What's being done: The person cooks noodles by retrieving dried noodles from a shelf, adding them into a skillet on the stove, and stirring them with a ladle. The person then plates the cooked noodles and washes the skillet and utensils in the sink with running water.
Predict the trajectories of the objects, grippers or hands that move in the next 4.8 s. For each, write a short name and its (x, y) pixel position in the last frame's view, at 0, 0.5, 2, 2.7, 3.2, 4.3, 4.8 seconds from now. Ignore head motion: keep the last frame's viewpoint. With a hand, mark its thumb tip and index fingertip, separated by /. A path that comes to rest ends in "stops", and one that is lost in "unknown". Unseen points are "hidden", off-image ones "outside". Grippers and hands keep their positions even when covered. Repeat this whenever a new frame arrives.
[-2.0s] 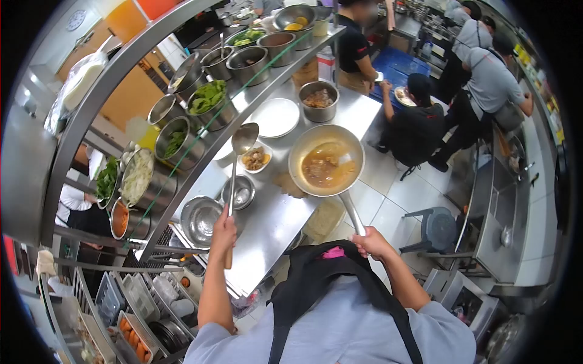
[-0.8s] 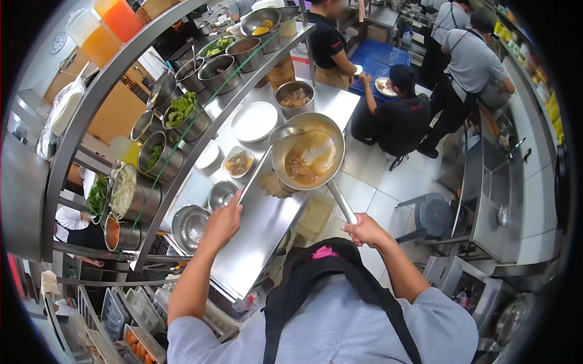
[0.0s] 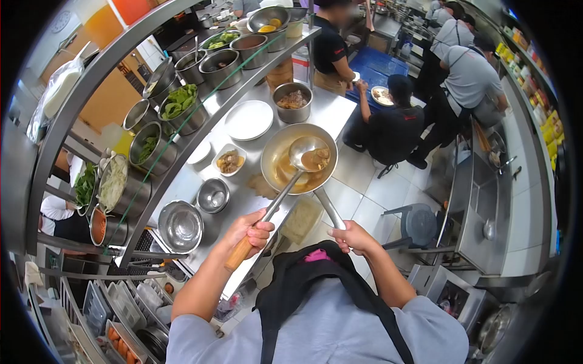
steel ladle with wooden handle: (286, 189) (210, 178) (232, 191) (227, 183) (249, 186) (227, 183) (440, 149)
skillet with silver handle: (299, 159) (299, 157) (284, 154) (274, 147) (274, 164) (375, 157) (468, 162)
left hand: (263, 210)/(269, 210) (203, 200)/(206, 200) (205, 226)/(211, 210) (209, 217)/(210, 204) (223, 214)/(231, 211) (225, 212)/(235, 216) (421, 162)/(428, 165)
right hand: (331, 233)/(338, 234) (327, 230)/(336, 231) (325, 227)/(332, 228) (313, 214)/(322, 218) (308, 234)/(315, 234) (402, 226)/(408, 228) (465, 200)/(466, 206)

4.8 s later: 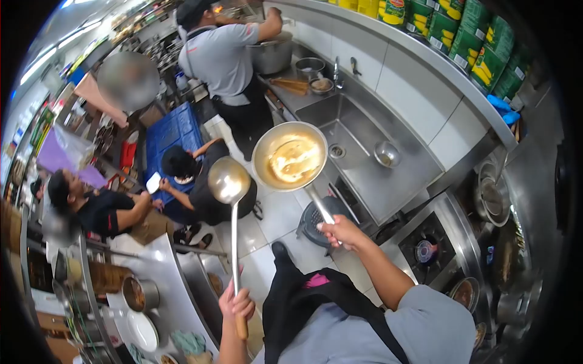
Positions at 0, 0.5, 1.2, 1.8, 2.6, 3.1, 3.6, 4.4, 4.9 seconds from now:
steel ladle with wooden handle: (234, 232) (312, 102) (319, 97) (310, 111) (309, 117) (306, 113) (302, 128) (325, 160) (349, 200)
skillet with silver handle: (290, 157) (337, 133) stops
left hand: (229, 282)/(240, 267) (310, 114)/(307, 107) (304, 111)/(308, 99) (303, 110)/(306, 111) (286, 134)/(294, 123) (292, 119)/(297, 120) (278, 147)/(284, 133) (313, 185)/(316, 185) (337, 223)/(340, 225)
right hand: (319, 228)/(327, 228) (332, 148)/(337, 148) (335, 157)/(338, 162) (341, 151)/(345, 151) (338, 124)/(341, 126) (344, 88)/(342, 92) (345, 75)/(341, 78) (373, 329)/(369, 331) (427, 338)/(424, 342)

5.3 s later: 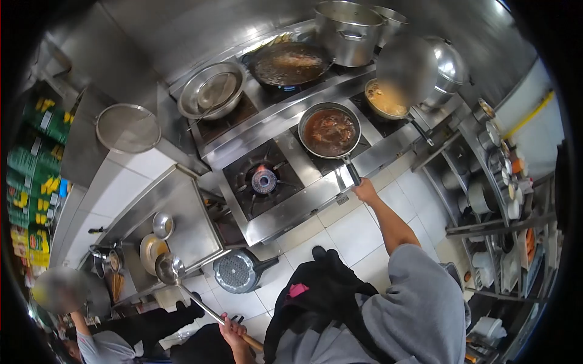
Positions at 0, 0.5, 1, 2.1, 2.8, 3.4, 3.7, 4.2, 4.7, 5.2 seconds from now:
steel ladle with wooden handle: (199, 301) (201, 314) (205, 323) (271, 198) (307, 168) (299, 142) stops
black-handled skillet of brown broth: (330, 131) (283, 159) (258, 172) stops
left hand: (224, 319)/(225, 315) (229, 331)/(228, 328) (233, 341)/(232, 337) (306, 233)/(309, 229) (321, 182)/(317, 185) (390, 287)/(386, 288) (416, 287)/(423, 277) (310, 308)/(302, 308) (193, 317)/(186, 310) (116, 345)/(111, 339)
right hand: (352, 188)/(355, 187) (317, 218)/(321, 218) (284, 228)/(288, 227) (329, 210)/(323, 214) (337, 191)/(331, 194) (368, 246)/(374, 243) (359, 266)/(361, 261) (263, 337)/(253, 337) (80, 271)/(72, 256) unknown

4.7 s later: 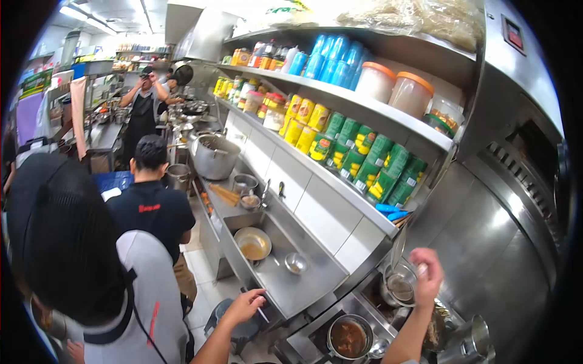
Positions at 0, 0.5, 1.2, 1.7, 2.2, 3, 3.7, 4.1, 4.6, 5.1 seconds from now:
plastic bag of dried noodles: (332, 11) (332, 11) (332, 11) (362, 2) (341, 0) (313, 2) (266, 97) (256, 236) outside outside
left hand: (262, 298)/(264, 291) (236, 203)/(240, 200) (355, 0)/outside outside outside outside (183, 100)/(205, 84) (197, 225)/(205, 226) (212, 360)/(219, 359) outside
right hand: (420, 266)/(417, 256) (431, 120)/(431, 113) (417, 111)/(420, 109) (419, 112)/(423, 111) (417, 109)/(422, 108) outside/(348, 4) (330, 106)/(321, 96) (287, 267)/(257, 262) (275, 359)/(267, 362) outside

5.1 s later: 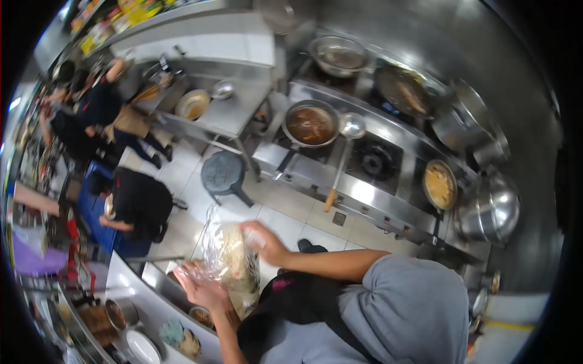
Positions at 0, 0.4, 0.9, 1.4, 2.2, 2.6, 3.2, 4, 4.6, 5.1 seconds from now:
plastic bag of dried noodles: (228, 255) (262, 260) (317, 255) (371, 235) hidden hidden (398, 289) hidden hidden hidden
small wire mesh skimmer: (343, 56) (343, 56) (343, 56) (343, 56) (359, 48) (391, 77) (418, 101) (410, 72) (342, 49) (342, 24)
bunch of fried spring rolls: (413, 96) (413, 96) (413, 96) (413, 96) (413, 96) (413, 96) (421, 98) (419, 68) (360, 45) (365, 53)
left hand: (182, 272)/(182, 267) (238, 273)/(238, 272) (295, 271)/(302, 271) (339, 156)/(337, 155) (364, 70)/(364, 70) (390, 94)/(393, 95) (422, 114)/(422, 113) (410, 91)/(409, 91) (343, 57)/(344, 57) (344, 35)/(338, 37)
right hand: (248, 241)/(243, 226) (272, 256)/(263, 247) (305, 248)/(303, 252) (367, 218)/(368, 230) (369, 296)/(362, 301) (385, 289)/(378, 293) (404, 288)/(394, 289) (395, 288)/(388, 293) stops

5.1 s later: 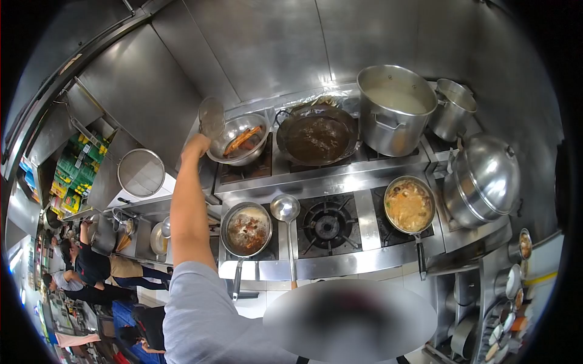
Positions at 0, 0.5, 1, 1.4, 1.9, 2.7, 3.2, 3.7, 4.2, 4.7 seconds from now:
small wire mesh skimmer: (211, 117) (227, 122) (229, 124) (222, 127) (238, 133) (215, 123) (220, 137) (227, 123) (226, 129) (212, 131)
left hand: (207, 145)/(204, 150) (219, 155)/(215, 155) (220, 163)/(216, 162) (213, 162)/(211, 162) (208, 159)/(205, 157) (198, 152)/(197, 141) (197, 162)/(197, 153) (215, 163)/(217, 164) (221, 165)/(221, 165) (217, 165)/(214, 164)

